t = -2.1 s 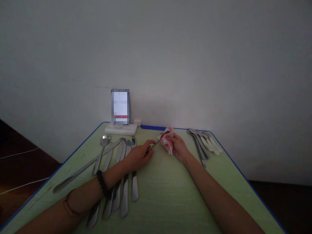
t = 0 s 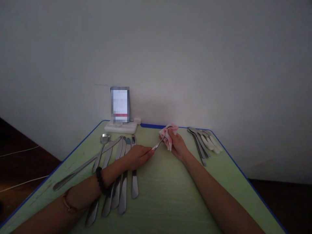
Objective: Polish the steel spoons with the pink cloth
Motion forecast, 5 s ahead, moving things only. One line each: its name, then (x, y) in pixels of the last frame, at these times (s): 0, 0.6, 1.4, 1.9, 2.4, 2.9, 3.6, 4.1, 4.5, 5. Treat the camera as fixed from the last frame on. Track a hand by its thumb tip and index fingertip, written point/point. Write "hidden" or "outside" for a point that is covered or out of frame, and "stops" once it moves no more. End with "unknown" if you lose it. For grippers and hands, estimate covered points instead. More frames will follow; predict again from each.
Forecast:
steel spoon: (160, 142) (160, 138) (161, 139) (160, 139) (156, 137) (162, 141) (161, 146) (158, 137) (152, 139) (150, 141)
pink and white cloth: (168, 136) (170, 135) (168, 137) (168, 136) (167, 135) (169, 136) (166, 136) (167, 136) (166, 143) (167, 152)
left hand: (154, 151)/(147, 160) (154, 145)/(149, 153) (155, 149)/(150, 156) (153, 147)/(149, 154) (148, 141)/(147, 151) (156, 151)/(153, 157) (157, 161)/(161, 149) (149, 142)/(151, 143) (146, 137)/(145, 137) (143, 132)/(138, 124)
right hand: (169, 128)/(166, 131) (170, 127)/(167, 128) (171, 128)/(168, 131) (169, 129)/(169, 129) (167, 131)/(166, 130) (168, 128)/(167, 129) (166, 129)/(164, 129) (167, 131)/(166, 130) (163, 138)/(161, 139) (161, 146)/(161, 150)

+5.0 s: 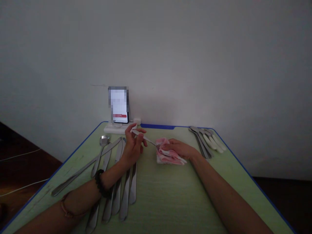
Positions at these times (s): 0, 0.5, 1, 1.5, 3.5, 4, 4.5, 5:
steel spoon: (151, 142) (152, 140) (151, 143) (152, 144) (159, 141) (158, 145) stops
pink and white cloth: (169, 153) (166, 152) (165, 152) (166, 152) hidden (165, 140) (165, 138) (165, 134)
left hand: (143, 133)/(137, 125) (150, 141)/(152, 137) (153, 145)/(154, 145) (154, 146)/(156, 145) (155, 150)/(159, 143) (153, 154)/(158, 145) stops

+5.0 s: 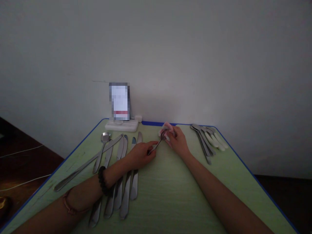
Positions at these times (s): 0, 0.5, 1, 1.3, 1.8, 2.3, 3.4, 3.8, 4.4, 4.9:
right hand: (168, 132)/(166, 129) (170, 127)/(169, 122) (165, 131)/(165, 123) (174, 126)/(172, 128) (181, 124)/(178, 125) (173, 126)/(173, 130) (166, 131)/(163, 128) (167, 130)/(164, 128) (167, 130)/(165, 130) (167, 130)/(165, 132)

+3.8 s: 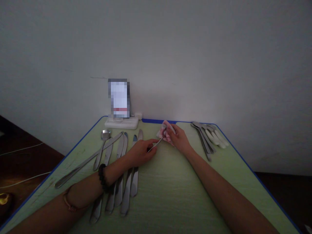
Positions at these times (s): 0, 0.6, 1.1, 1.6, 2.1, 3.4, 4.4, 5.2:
steel spoon: (159, 141) (157, 139) (158, 138) (158, 139) (158, 137) (157, 136) (155, 129) (148, 137)
pink and white cloth: (166, 132) (167, 133) (166, 132) (166, 134) (165, 135) (161, 135) hidden (165, 146)
left hand: (156, 148)/(160, 142) (155, 144)/(156, 144) (155, 145)/(159, 147) (155, 145)/(159, 145) (154, 142)/(158, 142) (155, 142)/(156, 142) (151, 133)/(151, 131) (148, 129)/(152, 140)
right hand: (167, 127)/(164, 125) (168, 128)/(165, 128) (167, 127)/(165, 129) (166, 131)/(165, 132) (168, 127)/(165, 132) (164, 128)/(162, 134) unknown

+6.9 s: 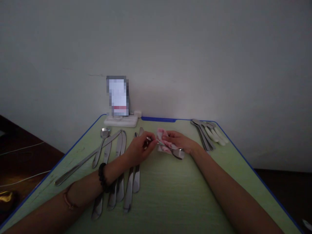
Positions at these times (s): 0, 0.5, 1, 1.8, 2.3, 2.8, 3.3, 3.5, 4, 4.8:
steel spoon: (164, 146) (158, 141) (155, 137) (154, 141) (155, 136) (152, 130) (157, 136) (157, 137) (155, 132) (158, 137)
pink and white cloth: (166, 142) (166, 140) (167, 141) (165, 149) (166, 143) (166, 134) (166, 131) (167, 130) (168, 129) (165, 132)
left hand: (156, 141)/(153, 140) (148, 130)/(149, 129) (142, 125)/(141, 125) (145, 127)/(145, 126) (150, 129)/(149, 131) (149, 128)/(147, 128) (152, 135)/(157, 136) (157, 141)/(161, 144) (154, 138)/(160, 140) (158, 150)/(162, 153)
right hand: (162, 138)/(160, 138) (163, 133)/(162, 133) (167, 126)/(159, 133) (162, 148)/(158, 144) (163, 133)/(159, 134) (167, 125)/(161, 125) (166, 126)/(166, 126) (168, 123)/(168, 126) (173, 121)/(169, 120) (165, 127)/(163, 126)

